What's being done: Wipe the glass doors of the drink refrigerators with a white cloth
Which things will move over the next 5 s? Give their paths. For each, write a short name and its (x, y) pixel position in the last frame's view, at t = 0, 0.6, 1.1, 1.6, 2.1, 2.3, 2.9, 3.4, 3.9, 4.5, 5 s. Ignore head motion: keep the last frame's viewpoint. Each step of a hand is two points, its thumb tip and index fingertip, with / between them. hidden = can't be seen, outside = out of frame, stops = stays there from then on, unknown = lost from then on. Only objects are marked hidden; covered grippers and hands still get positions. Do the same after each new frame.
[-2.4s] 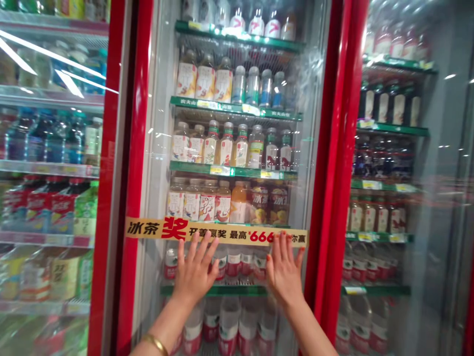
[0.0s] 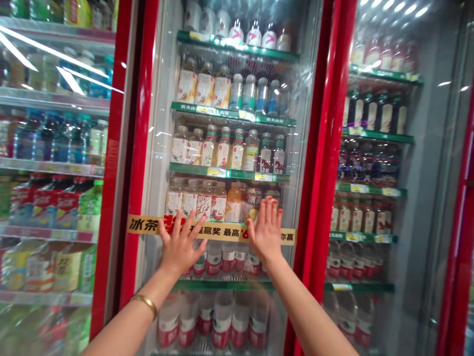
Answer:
white cloth: hidden hidden hidden (250, 265) (260, 281) (251, 263) (245, 283) (247, 279) (253, 278) (249, 253) (224, 241)
left hand: (207, 237)/(203, 217) (205, 237)/(204, 217) (205, 238)/(204, 218) (206, 240)/(204, 219) (205, 239)/(205, 219) (204, 239)/(204, 219) (204, 239)/(203, 219) (203, 239)/(204, 220) (201, 238)/(203, 220) (170, 270)/(166, 251) (174, 269)/(168, 251)
right hand: (251, 223)/(265, 205) (224, 249)/(221, 228) (232, 258)/(231, 237) (237, 276)/(243, 256) (249, 279)/(263, 261) (246, 265)/(264, 248) (235, 290)/(244, 270) (235, 283)/(248, 265) (242, 278)/(255, 260) (241, 257)/(258, 241) (211, 252)/(218, 232)

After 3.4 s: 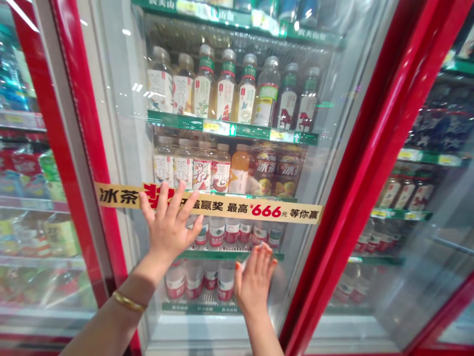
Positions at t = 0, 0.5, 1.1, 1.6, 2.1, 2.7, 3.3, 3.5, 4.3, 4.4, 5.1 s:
white cloth: (253, 258) (260, 257) (258, 231) (226, 218) (222, 215) (217, 230) hidden hidden hidden (215, 211) (200, 222)
left hand: (200, 215)/(197, 193) (197, 214)/(196, 193) (163, 247)/(152, 230) (167, 246)/(155, 229) (166, 246)/(154, 230) (167, 252)/(156, 236) (165, 264)/(134, 244) (165, 266)/(134, 248) (174, 247)/(158, 230) (177, 237)/(164, 219) (207, 264)/(204, 230)
right hand: (239, 260)/(255, 244) (248, 255)/(264, 239) (246, 234)/(269, 219) (211, 229)/(218, 208) (203, 222)/(212, 196) (211, 243)/(204, 222) (184, 246)/(169, 223) (149, 240)/(130, 218) (217, 222)/(215, 197) (206, 225)/(202, 202) (210, 243)/(202, 215)

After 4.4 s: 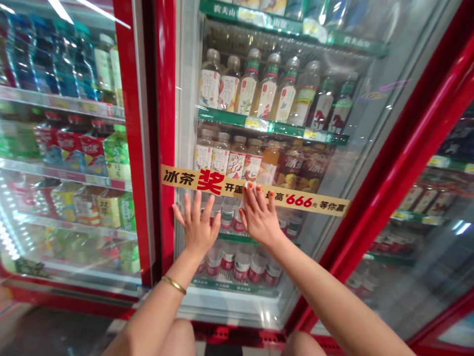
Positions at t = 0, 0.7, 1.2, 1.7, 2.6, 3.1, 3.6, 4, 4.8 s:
white cloth: (253, 198) (240, 206) (207, 196) (241, 213) (233, 207) (229, 191) (216, 192) (220, 195) (236, 195)
left hand: (217, 217)/(213, 200) (244, 241)/(242, 213) (222, 207)/(219, 190) (252, 231)/(248, 203) (247, 226)/(248, 196) (247, 221)/(248, 187) (241, 216)/(240, 185) (241, 220)/(233, 184) (248, 219)/(252, 188)
right hand: (243, 209)/(244, 188) (248, 224)/(247, 199) (262, 214)/(268, 194) (264, 214)/(269, 195) (270, 219)/(289, 191) stops

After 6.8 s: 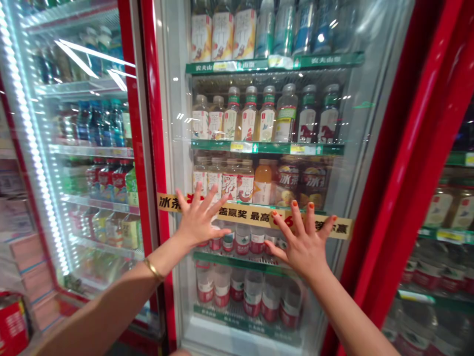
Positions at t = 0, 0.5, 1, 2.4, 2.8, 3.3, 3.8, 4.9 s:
white cloth: (207, 218) (214, 219) (224, 214) (196, 225) (208, 241) (203, 242) (215, 254) (229, 230)
left hand: (229, 226)/(223, 190) (236, 233)/(233, 203) (247, 228)/(240, 199) (214, 223)/(203, 201) (221, 249)/(215, 229) (217, 246)/(208, 228) (219, 243)/(206, 225) (236, 221)/(221, 199)
right hand: (262, 240)/(273, 212) (266, 236)/(274, 212) (265, 235)/(276, 211) (273, 232)/(283, 211) unknown

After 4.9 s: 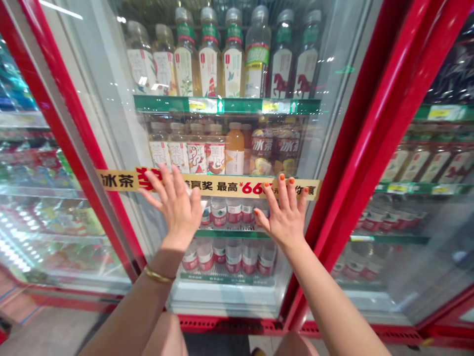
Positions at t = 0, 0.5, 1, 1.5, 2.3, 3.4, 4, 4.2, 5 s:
white cloth: (196, 205) (201, 191) (177, 204) (161, 205) (172, 202) (208, 186) (164, 208) (180, 205) (254, 195)
left hand: (204, 195)/(181, 172) (202, 185)/(178, 159) (169, 192)/(132, 178) (159, 196)/(123, 176) (187, 201)/(175, 176) (224, 184)/(219, 156) (157, 191)/(130, 169) (212, 177)/(188, 147) (268, 210)/(283, 179)
right hand: (255, 208)/(264, 184) (259, 206)/(264, 184) (260, 207)/(266, 185) (262, 207)/(267, 187) (261, 207)/(268, 187) (273, 214)/(287, 196) (271, 214)/(279, 195) (272, 215)/(281, 197) (262, 219)/(290, 203)

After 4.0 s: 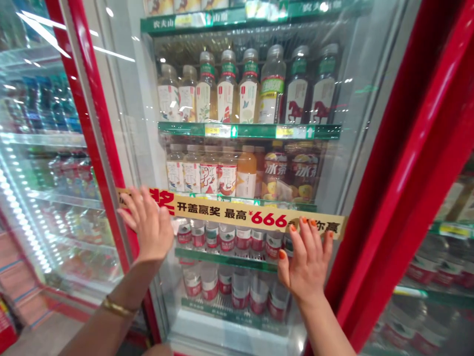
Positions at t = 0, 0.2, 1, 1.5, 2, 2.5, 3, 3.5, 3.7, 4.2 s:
white cloth: (172, 227) (187, 227) (264, 224) hidden hidden hidden hidden (199, 265) (196, 228) (185, 227)
left hand: (167, 209)/(145, 187) (221, 200)/(200, 169) (281, 243)/(299, 210) (263, 247)/(281, 219) (224, 236)/(216, 209) (201, 241)/(190, 220) (201, 248)/(186, 230) (204, 246)/(189, 227) (191, 215)/(167, 194) (177, 218)/(154, 198)
right hand: (284, 248)/(294, 229) (285, 249)/(296, 232) (273, 251)/(308, 238) (273, 264)/(309, 250) (252, 262)/(274, 240) (243, 253)/(249, 227) stops

